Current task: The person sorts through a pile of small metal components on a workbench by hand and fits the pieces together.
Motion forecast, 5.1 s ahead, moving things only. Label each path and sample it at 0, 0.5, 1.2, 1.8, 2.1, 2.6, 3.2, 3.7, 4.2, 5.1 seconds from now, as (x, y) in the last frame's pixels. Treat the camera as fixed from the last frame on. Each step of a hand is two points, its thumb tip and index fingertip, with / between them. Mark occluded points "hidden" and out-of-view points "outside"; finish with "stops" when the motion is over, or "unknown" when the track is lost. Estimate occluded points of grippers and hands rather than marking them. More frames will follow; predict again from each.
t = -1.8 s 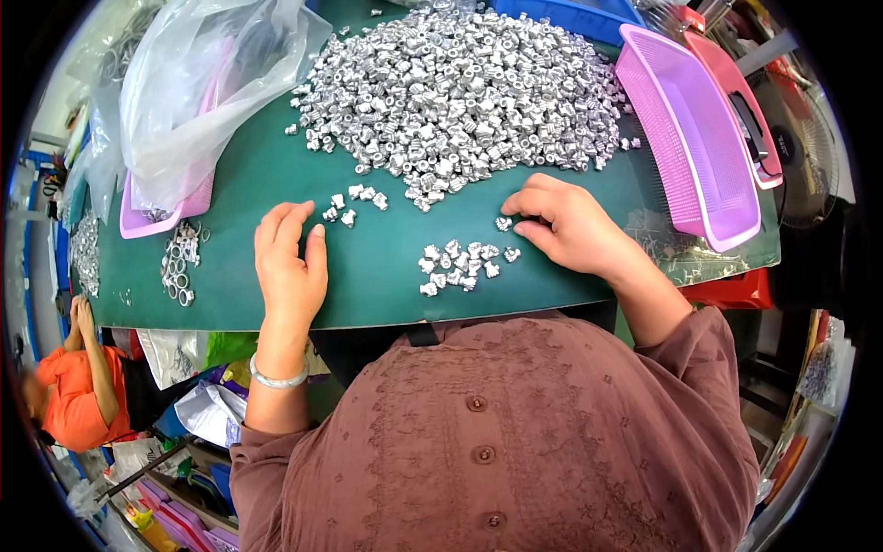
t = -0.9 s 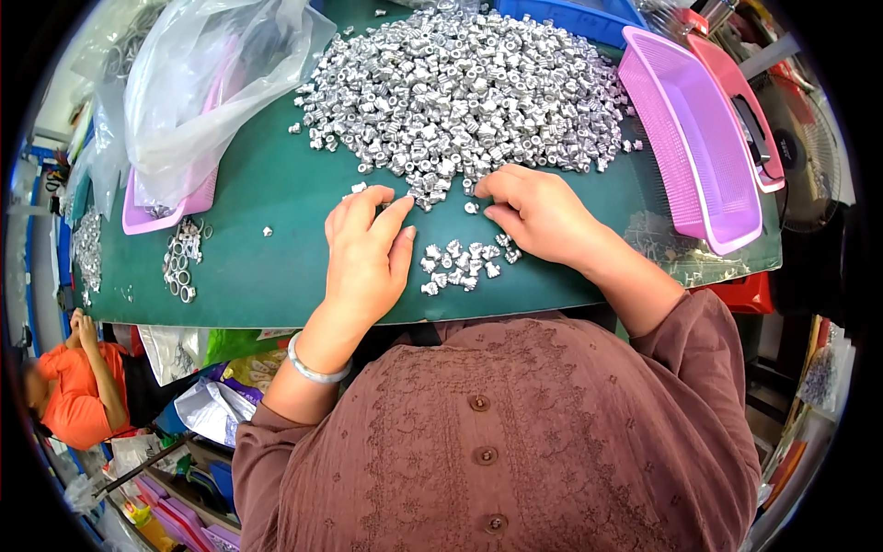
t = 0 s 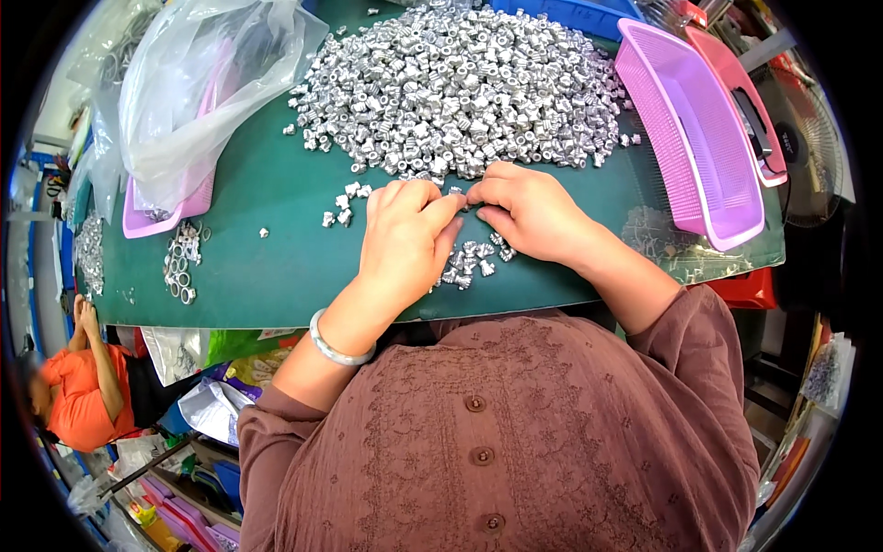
small silver metal fitting: hidden hidden (470, 198) (473, 210) (472, 210) (479, 220) (482, 235) hidden hidden hidden
small silver metal fitting: hidden hidden hidden (415, 215) (414, 219) (418, 220) (421, 222) (421, 235) (420, 238) hidden
left hand: (451, 221)/(459, 201) (440, 219)/(437, 214) (417, 223)/(420, 210) (415, 221)/(416, 206) (413, 231)/(415, 211) (414, 231)/(408, 215) (415, 235)/(410, 218) (411, 243)/(416, 224) (408, 203)/(407, 189) (407, 225)/(408, 217)
right hand: (483, 213)/(473, 203) (471, 217)/(466, 209) (473, 213)/(466, 197) (485, 213)/(481, 204) (486, 213)/(485, 207) (494, 223)/(488, 214) (498, 234)/(487, 223) (460, 220)/(446, 208) (453, 223)/(443, 208) (457, 233)/(454, 231)

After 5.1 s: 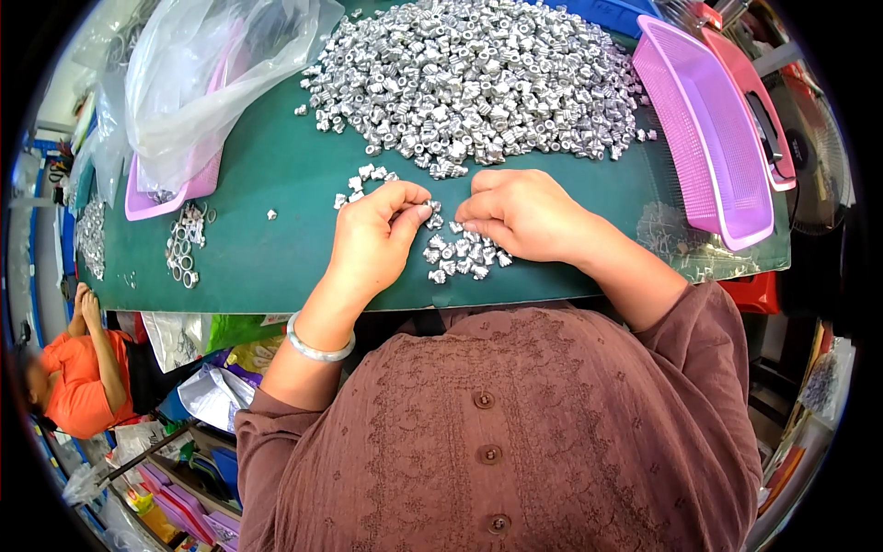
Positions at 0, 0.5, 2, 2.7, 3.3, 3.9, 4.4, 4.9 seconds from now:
bunch of small silver metal parts: (465, 253) (465, 253) (465, 253) (465, 253) (465, 253) (474, 253) (477, 248) (473, 236)
left hand: (422, 210)/(423, 202) (435, 223)/(439, 210) (429, 184)/(433, 166) (437, 190)/(432, 169) (432, 204)/(440, 179) (471, 302)/(463, 200) (458, 269)/(455, 232) (472, 241)/(456, 233)
right hand: (473, 220)/(469, 218) (470, 187)/(470, 175) (482, 187)/(474, 161) (494, 196)/(495, 192) (497, 207)/(491, 193) (495, 300)/(473, 215) (481, 268)/(464, 212) (477, 240)/(467, 209)

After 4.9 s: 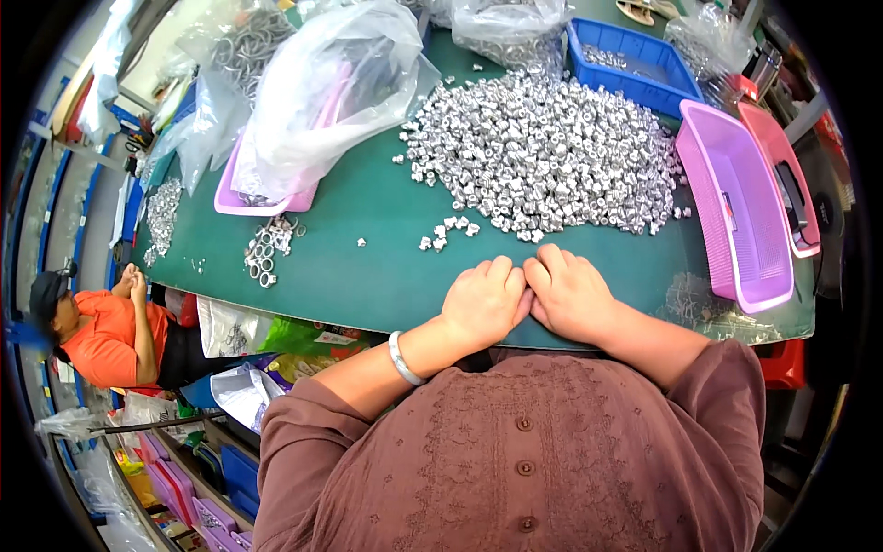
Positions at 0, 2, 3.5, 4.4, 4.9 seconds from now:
clear plastic bag: (331, 94) (320, 77) (255, 118) (276, 113) (276, 113)
bunch of small silver metal parts: (528, 290) (553, 279) hidden hidden hidden
small handful of silver metal parts: hidden hidden (527, 280) (548, 286) (511, 265)
left hand: (527, 294)/(515, 284) (286, 149)/(289, 130) (221, 151)/(233, 130) (539, 291)/(537, 276) (502, 264)/(515, 252)
right hand: (532, 294)/(527, 266) (546, 299)/(538, 288) (254, 77)/(260, 72) (562, 301)/(552, 280) (514, 273)/(501, 250)

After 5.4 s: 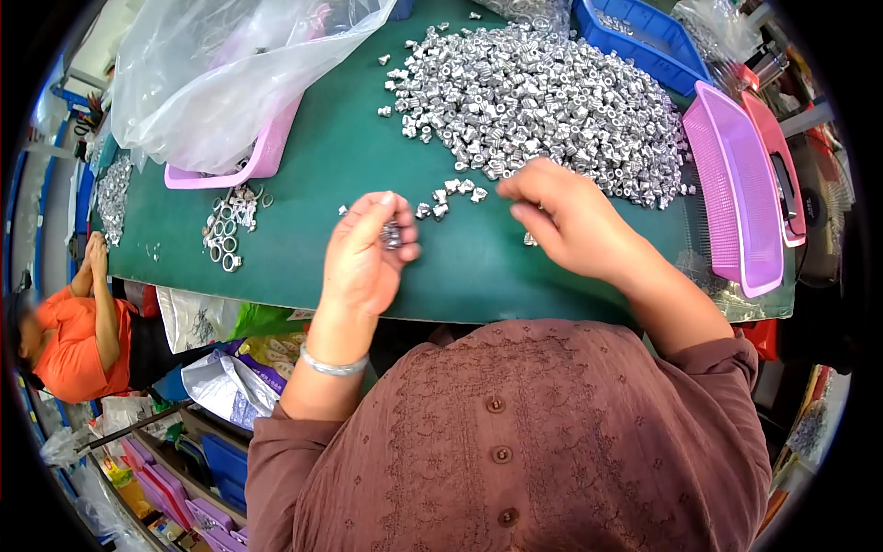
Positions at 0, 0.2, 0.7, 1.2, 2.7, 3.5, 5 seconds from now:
small handful of silver metal parts: (390, 235) (374, 223) (379, 226) (384, 228) hidden (420, 195) (418, 221)
left hand: (387, 195)/(397, 201) (406, 213)/(396, 200) (414, 223)/(413, 210) (410, 219)/(407, 212) (440, 210)/(430, 184) (452, 192)/(451, 186) (407, 187)/(439, 181)
right hand: (520, 209)/(504, 193) (528, 248)/(525, 237) (491, 227)/(474, 220) (445, 224)/(450, 203) (462, 197)/(460, 186) (498, 195)/(499, 190) (468, 212)/(466, 179)

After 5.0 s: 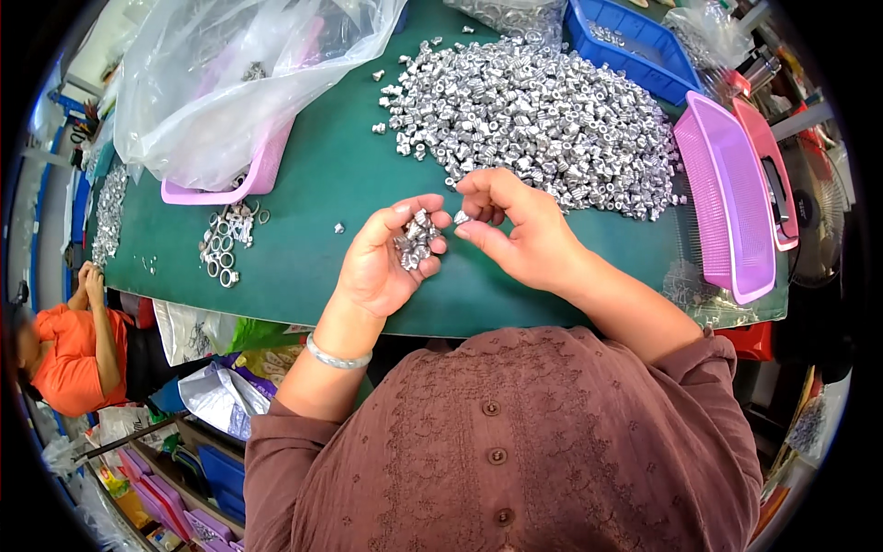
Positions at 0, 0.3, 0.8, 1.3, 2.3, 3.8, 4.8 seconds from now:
small handful of silver metal parts: (415, 239) (436, 255) (243, 80) (254, 74) hidden hidden hidden
cluster of silver metal fittings: hidden hidden hidden (500, 196) (558, 245) (543, 243) (535, 255)
left hand: (405, 206)/(437, 199) (438, 204)/(456, 200) (218, 51)/(215, 41) (343, 211)/(335, 187) (477, 288)/(478, 233) (495, 271)/(500, 231) (527, 287)/(518, 238)
right hand: (465, 231)/(463, 198) (460, 242)/(459, 196) (514, 182)/(513, 159) (495, 225)/(485, 196) (584, 277)/(584, 253) (532, 298)/(543, 255) (556, 253)/(552, 235)

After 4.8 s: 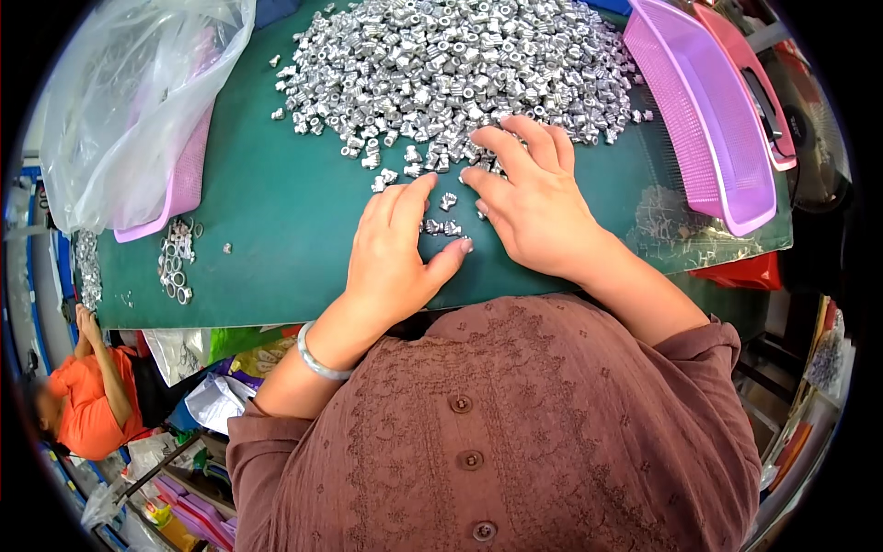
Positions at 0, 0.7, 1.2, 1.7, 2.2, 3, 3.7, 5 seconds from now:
cluster of silver metal fittings: (462, 207) (489, 212) (489, 213) (498, 211) (503, 208) (501, 229) stops
left hand: (462, 244)/(439, 191) (473, 249)/(460, 200) (485, 234)/(477, 197) (486, 232)/(479, 204) (488, 217)/(482, 203) (488, 245)/(494, 220) (496, 258)/(502, 233) (479, 214)/(484, 196)
right hand: (488, 201)/(479, 181) (521, 238)/(504, 221) (523, 218)/(520, 195) (532, 225)/(530, 214) (539, 227)/(539, 209) (538, 236)/(538, 221) (548, 225)/(551, 203) (535, 218)/(523, 200)

